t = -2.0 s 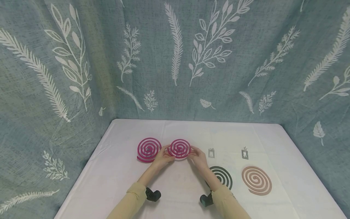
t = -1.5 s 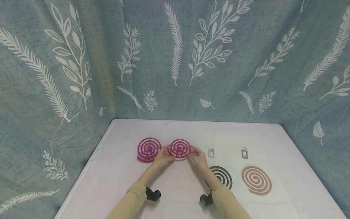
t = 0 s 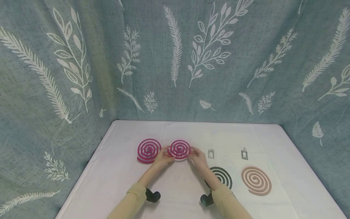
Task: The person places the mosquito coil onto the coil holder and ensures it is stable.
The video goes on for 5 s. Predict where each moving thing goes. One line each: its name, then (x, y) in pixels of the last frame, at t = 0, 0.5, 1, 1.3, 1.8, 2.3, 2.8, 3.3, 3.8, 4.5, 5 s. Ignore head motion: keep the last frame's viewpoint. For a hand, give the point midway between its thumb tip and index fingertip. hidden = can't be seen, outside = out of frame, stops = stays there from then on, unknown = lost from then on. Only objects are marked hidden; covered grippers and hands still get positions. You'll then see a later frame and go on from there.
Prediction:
left hand: (165, 151) (165, 150) (165, 150) (165, 150) (165, 150) (164, 150) (162, 151) (164, 150) (167, 144) (179, 150) (186, 157)
right hand: (182, 150) (183, 150) (183, 150) (183, 149) (183, 149) (183, 149) (185, 148) (187, 150) (191, 149) (200, 152) (209, 157)

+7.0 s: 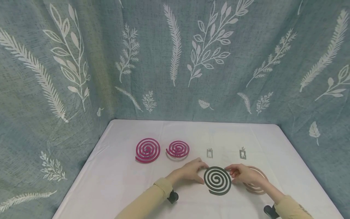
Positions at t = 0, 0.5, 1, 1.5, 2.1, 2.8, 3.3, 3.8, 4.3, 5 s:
dark green mosquito coil: (217, 180) (217, 180) (217, 180) (217, 179) (217, 177) (216, 171) (214, 162) (212, 156) (212, 153) (212, 149)
left hand: (199, 173) (200, 173) (200, 173) (200, 172) (199, 169) (198, 163) (196, 157) (195, 152) (194, 150) (194, 148)
right hand: (220, 174) (219, 174) (219, 175) (218, 174) (217, 173) (217, 167) (218, 159) (217, 154) (216, 153) (216, 150)

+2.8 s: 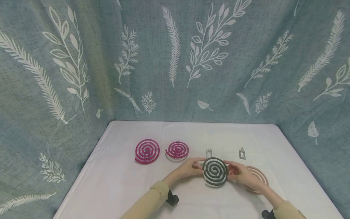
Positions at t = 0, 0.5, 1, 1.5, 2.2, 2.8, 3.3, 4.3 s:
dark green mosquito coil: (215, 171) (214, 162) (212, 156) (211, 153) (211, 149) stops
left hand: (198, 164) (195, 158) (194, 153) (194, 151) (194, 148) stops
right hand: (216, 167) (217, 160) (216, 154) (215, 153) (216, 150) stops

